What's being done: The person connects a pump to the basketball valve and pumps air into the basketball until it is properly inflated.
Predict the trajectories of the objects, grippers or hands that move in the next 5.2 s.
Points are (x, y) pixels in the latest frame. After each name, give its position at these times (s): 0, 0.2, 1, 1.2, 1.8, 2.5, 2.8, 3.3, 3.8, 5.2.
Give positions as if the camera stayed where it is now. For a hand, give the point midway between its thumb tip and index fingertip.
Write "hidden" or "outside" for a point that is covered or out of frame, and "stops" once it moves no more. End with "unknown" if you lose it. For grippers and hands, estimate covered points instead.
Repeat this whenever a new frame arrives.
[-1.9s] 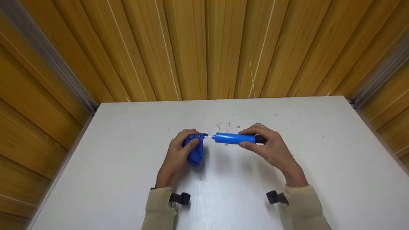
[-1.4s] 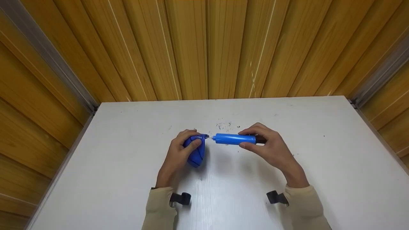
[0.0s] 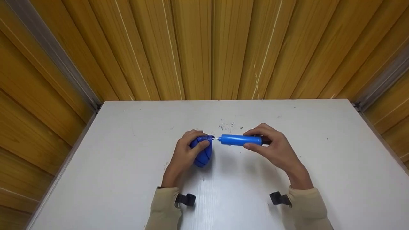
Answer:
small blue basketball: (202, 151) (202, 151) (204, 151) (204, 150) (205, 151) (205, 151) (204, 153) (190, 154) (191, 157) (176, 154)
blue hand pump: (242, 140) (241, 140) (241, 140) (241, 140) (240, 140) (239, 141) (239, 142) (224, 150) (224, 154) (221, 150)
left hand: (212, 140) (212, 140) (214, 141) (214, 141) (216, 142) (217, 142) (216, 143) (203, 146) (204, 151) (236, 151)
right hand: (248, 143) (247, 142) (247, 143) (246, 143) (245, 143) (244, 143) (244, 145) (238, 159) (239, 162) (241, 152)

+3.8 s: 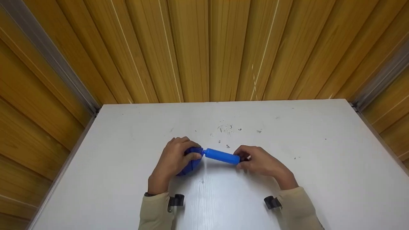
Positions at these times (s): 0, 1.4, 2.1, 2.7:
small blue basketball: (190, 161) (175, 158) stops
blue hand pump: (223, 157) (220, 152) (212, 148) hidden
left hand: (203, 153) (235, 153) (228, 149) unknown
right hand: (238, 164) (240, 154) (261, 148) unknown

